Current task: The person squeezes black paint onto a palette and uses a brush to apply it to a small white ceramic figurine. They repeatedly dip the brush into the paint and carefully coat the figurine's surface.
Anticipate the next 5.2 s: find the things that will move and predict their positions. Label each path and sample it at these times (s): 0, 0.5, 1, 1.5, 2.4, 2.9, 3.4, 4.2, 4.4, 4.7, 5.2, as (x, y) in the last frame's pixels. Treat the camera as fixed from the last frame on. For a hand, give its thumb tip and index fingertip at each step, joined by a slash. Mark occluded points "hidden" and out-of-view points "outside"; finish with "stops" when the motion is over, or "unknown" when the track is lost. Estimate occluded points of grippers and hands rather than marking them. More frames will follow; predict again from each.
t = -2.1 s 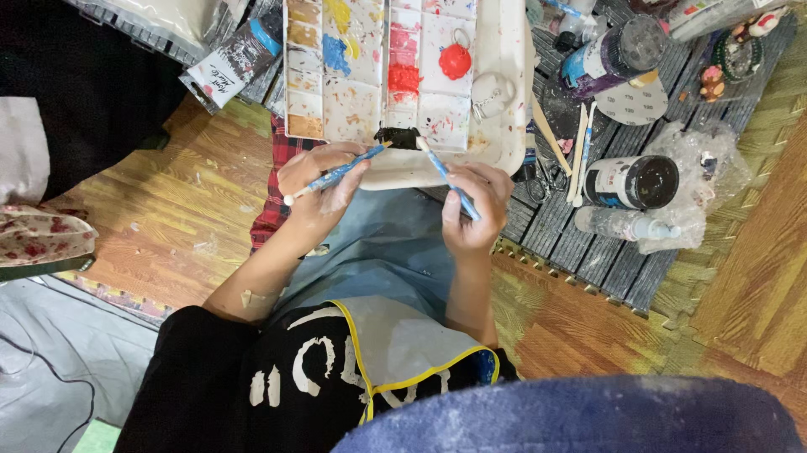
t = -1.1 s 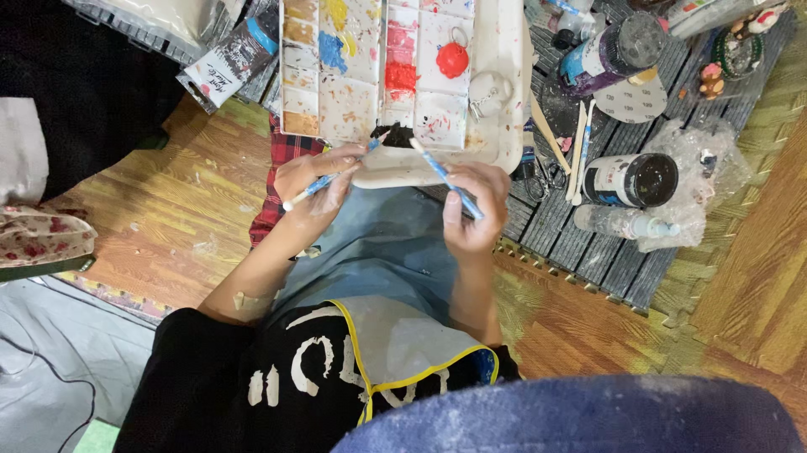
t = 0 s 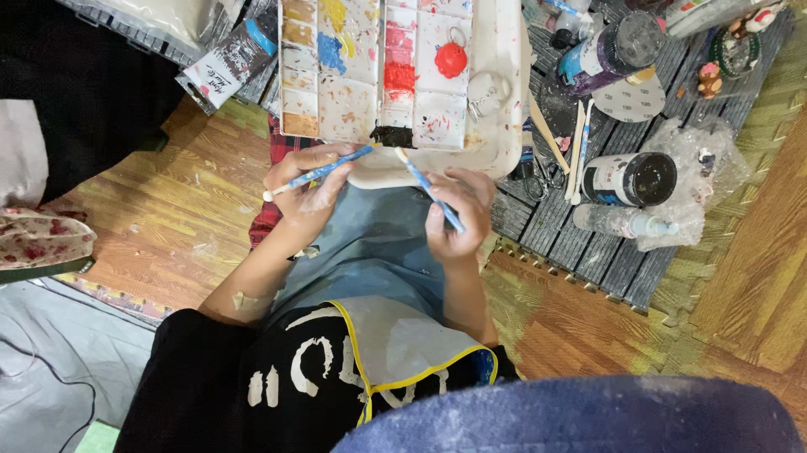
blue paintbrush with black bristles and white end: (323, 171) (313, 165) (312, 163) (311, 162) (305, 159) (302, 157) (294, 151) (287, 144) (302, 148) (316, 144) (297, 140)
blue paintbrush with white tip: (430, 190) (442, 172) (451, 176) (450, 175) (449, 173) (460, 163) (474, 150) (454, 157) (452, 158) (459, 160) (440, 176)
white plastic tray: (429, 76) (429, 76) (429, 76) (429, 76) (429, 76) (429, 76) (424, 76) (426, 77) (427, 78) (428, 78) (415, 88)
white folding paint palette: (376, 63) (376, 63) (376, 63) (376, 63) (376, 63) (376, 63) (373, 48) (375, 47) (377, 46) (377, 45) (371, 53)
left hand: (350, 163)/(328, 158) (337, 156)/(316, 155) (337, 156)/(314, 153) (336, 156)/(315, 152) (328, 153)/(303, 148) (328, 152)/(304, 145) (301, 144)/(290, 142) (299, 141)/(287, 136) (313, 143)/(303, 138) (329, 147)/(322, 140) (307, 139)/(302, 134)
right hand: (429, 197)/(433, 186) (448, 182)/(453, 172) (457, 183)/(462, 176) (455, 182)/(459, 175) (457, 183)/(455, 172) (474, 172)/(472, 163) (502, 164)/(492, 154) (472, 174)/(471, 161) (471, 175)/(472, 162) (471, 180)/(473, 168) (456, 195)/(456, 181)

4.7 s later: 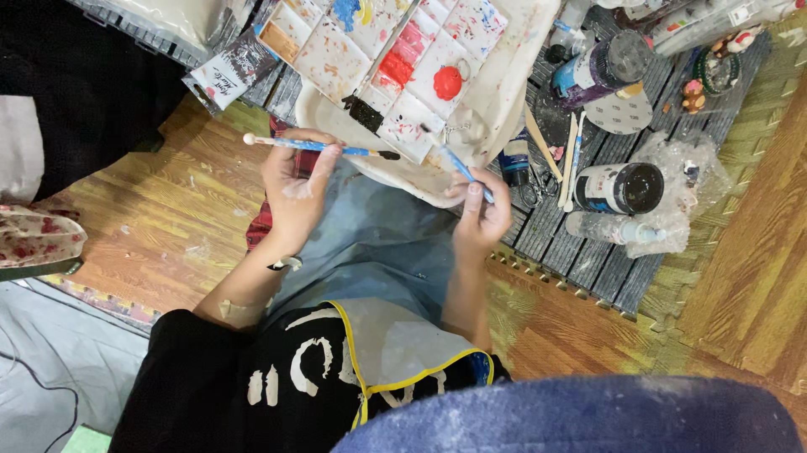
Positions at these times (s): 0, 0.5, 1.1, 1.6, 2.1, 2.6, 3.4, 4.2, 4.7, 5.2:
blue paintbrush with black bristles and white end: (320, 147) (301, 143) (265, 131) (287, 142) (287, 140) (285, 137) (286, 136) (261, 130) (228, 126) (239, 129)
blue paintbrush with white tip: (459, 165) (440, 180) (500, 67) (495, 62) (496, 63) (497, 65) (505, 69) (537, 87) (394, 149) (374, 126)
white plastic tray: (430, 84) (417, 94) (404, 90) stops
left hand: (333, 150)/(326, 143) (311, 143)/(307, 137) (276, 126)/(268, 124) (298, 139)/(293, 138) (298, 137)/(293, 135) (296, 136)/(293, 132) (298, 134)/(293, 131) (266, 129)/(260, 123) (233, 120)/(228, 120) (242, 124)/(239, 120)
right hand: (471, 184)/(473, 172) (456, 199)/(456, 185) (518, 83)/(519, 71) (507, 79)/(510, 63) (510, 77)/(512, 61) (508, 93)/(504, 75) (518, 81)/(521, 67) (555, 107)/(553, 99) (408, 163)/(422, 162) (379, 136)/(395, 134)

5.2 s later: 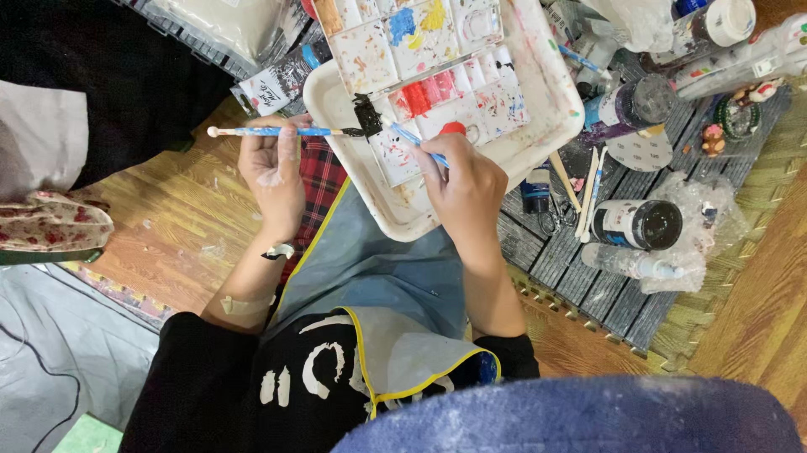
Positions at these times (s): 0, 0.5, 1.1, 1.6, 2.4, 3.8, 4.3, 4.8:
blue paintbrush with black bristles and white end: (286, 132) (287, 131) (303, 138) (302, 138) (299, 137) (358, 179) (371, 187) (360, 186)
blue paintbrush with white tip: (414, 141) (424, 141) (547, 117) (534, 96) (533, 90) (452, 201) (447, 195) (426, 174)
left hand: (289, 128)/(288, 124) (287, 126)/(288, 125) (302, 133)/(306, 133) (301, 132)/(305, 132) (300, 129)/(302, 129) (371, 173)/(361, 171) (386, 179)/(366, 182) (374, 180)/(349, 189)
right hand: (417, 150)/(433, 150) (430, 145)/(445, 146) (564, 124)/(565, 124) (546, 106)/(551, 104) (546, 108)/(547, 99) (463, 214)/(468, 207) (454, 209)/(461, 203) (436, 192)/(440, 183)

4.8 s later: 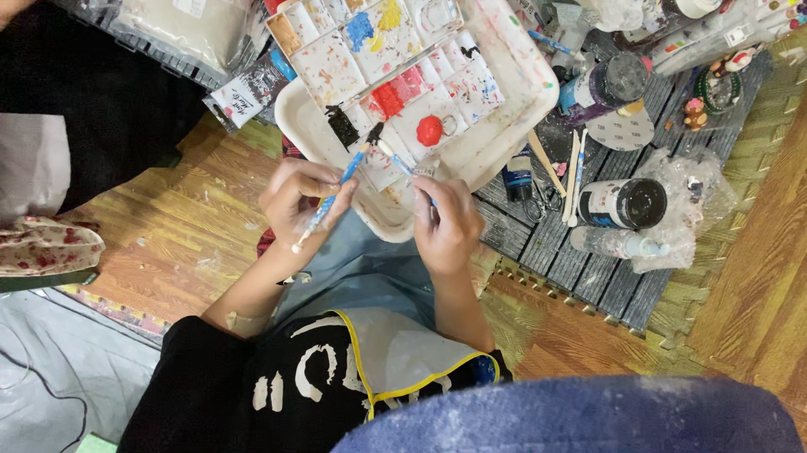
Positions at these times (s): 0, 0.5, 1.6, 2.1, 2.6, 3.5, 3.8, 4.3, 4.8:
blue paintbrush with black bristles and white end: (339, 187) (315, 187) (327, 185) (323, 185) (321, 182) (326, 178) (325, 178) (319, 177) (311, 172)
blue paintbrush with white tip: (405, 170) (384, 173) (404, 160) (402, 170) (448, 159) (503, 81) (504, 80) (503, 112) (434, 163)
left hand: (354, 180)/(329, 191) (329, 173)/(307, 190) (341, 191)/(328, 196) (336, 197)/(329, 199) (335, 179)/(320, 186) (343, 173)/(327, 176) (342, 175)/(327, 176) (335, 171)/(318, 177) (318, 168)/(306, 169)
right hand: (417, 188)/(420, 178) (398, 185)/(401, 176) (416, 175)/(417, 167) (417, 180)/(419, 174) (460, 167)/(463, 162) (504, 83)/(513, 75) (509, 83)/(515, 74) (511, 117)/(510, 108) (447, 169)/(447, 155)

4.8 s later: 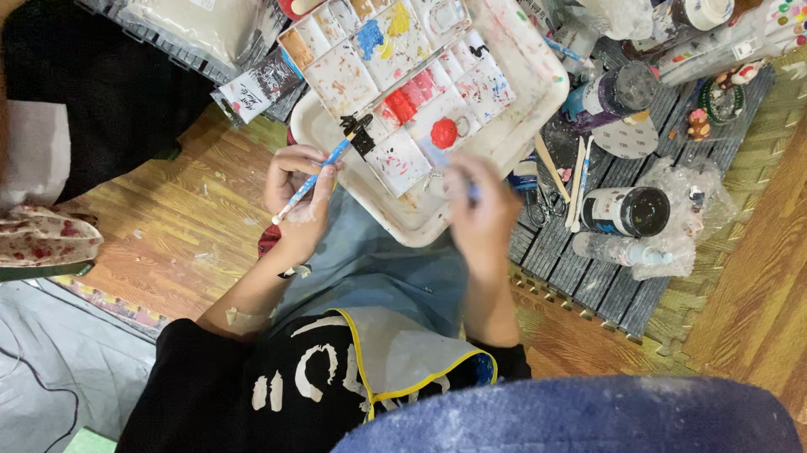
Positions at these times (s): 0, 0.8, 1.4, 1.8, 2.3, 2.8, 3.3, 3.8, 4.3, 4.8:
blue paintbrush with black bristles and white end: (320, 171) (314, 162) (313, 162) (311, 160) (342, 181) (358, 185) (370, 179) (404, 177) (430, 174) (437, 178)
blue paintbrush with white tip: (444, 165) (512, 74) (518, 67) (550, 71) (515, 156) (490, 181) (508, 194) (516, 195) (519, 206) (509, 205)
left hand: (328, 167)/(315, 168) (322, 159)/(309, 157) (320, 158)/(309, 156) (317, 160)/(307, 155) (334, 195)/(339, 178) (352, 204)/(357, 190) (349, 192)/(356, 183) (383, 198)/(393, 165) (403, 199)/(410, 170) (411, 201)/(414, 174)
right hand: (457, 172)/(457, 157) (519, 77)/(521, 66) (528, 84)/(520, 71) (564, 89)/(561, 76) (514, 176)/(520, 175) (490, 197)/(494, 183) (504, 208)/(511, 196) (515, 211)/(521, 199) (517, 214)/(529, 206) (508, 211)/(519, 204)

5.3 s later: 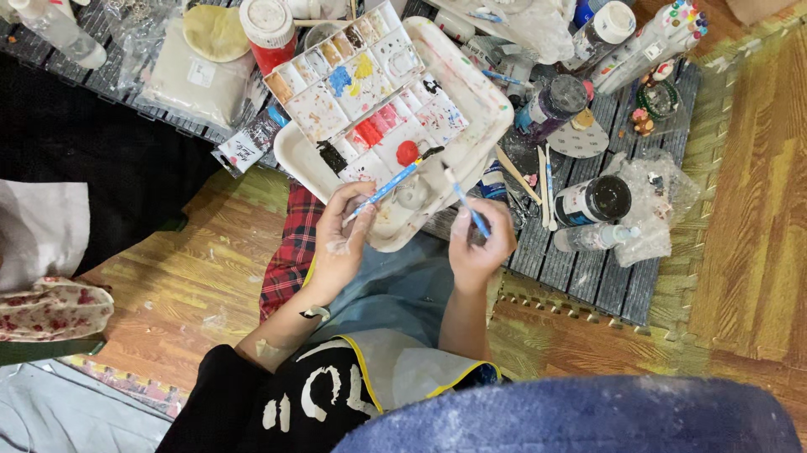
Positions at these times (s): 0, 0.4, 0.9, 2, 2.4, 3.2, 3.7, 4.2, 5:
blue paintbrush with black bristles and white end: (388, 189) (390, 186) (392, 187) (388, 188) (371, 178) (363, 180) (363, 180) (364, 179) (347, 181)
blue paintbrush with white tip: (467, 203) (476, 193) (455, 198) (464, 195) (475, 146) (480, 86) (487, 84) (479, 87) (524, 88)
left hand: (372, 209)/(371, 188) (371, 210)/(370, 187) (375, 212)/(373, 197) (371, 213)/(366, 195) (356, 205)/(349, 187) (349, 205)/(340, 184) (349, 205)/(340, 184) (345, 207)/(339, 184) (329, 200)/(323, 183)
right hand: (466, 206)/(474, 200) (472, 201)/(482, 194) (457, 205)/(463, 197) (462, 200)/(469, 194) (481, 152)/(483, 144) (480, 90)/(482, 79) (489, 86)/(488, 74) (485, 92)/(480, 80) (527, 95)/(528, 82)

